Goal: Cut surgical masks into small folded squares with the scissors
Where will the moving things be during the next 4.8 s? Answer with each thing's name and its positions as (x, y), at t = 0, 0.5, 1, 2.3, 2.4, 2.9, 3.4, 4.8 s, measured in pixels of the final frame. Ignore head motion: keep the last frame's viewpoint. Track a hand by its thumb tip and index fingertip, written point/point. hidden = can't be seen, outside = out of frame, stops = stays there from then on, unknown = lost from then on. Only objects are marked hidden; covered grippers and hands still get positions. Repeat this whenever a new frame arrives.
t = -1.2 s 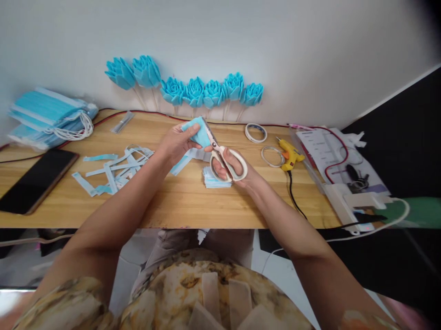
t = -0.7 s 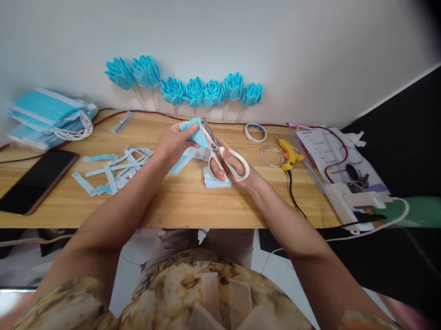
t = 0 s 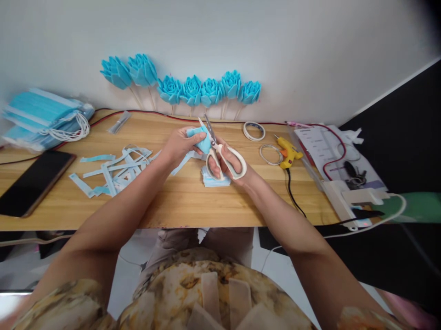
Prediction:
white-handled scissors: (218, 151) (222, 151) hidden (254, 150) stops
blue mask square: (201, 139) (202, 140) (195, 134) (206, 136) (209, 140) (208, 143) (209, 149) (221, 129)
left hand: (211, 134)/(206, 138) (211, 132)/(204, 137) (206, 127)/(199, 133) (208, 130)/(198, 139) (211, 135)/(201, 142) (209, 136)/(202, 139) (216, 141)/(207, 144) (199, 125)/(194, 132)

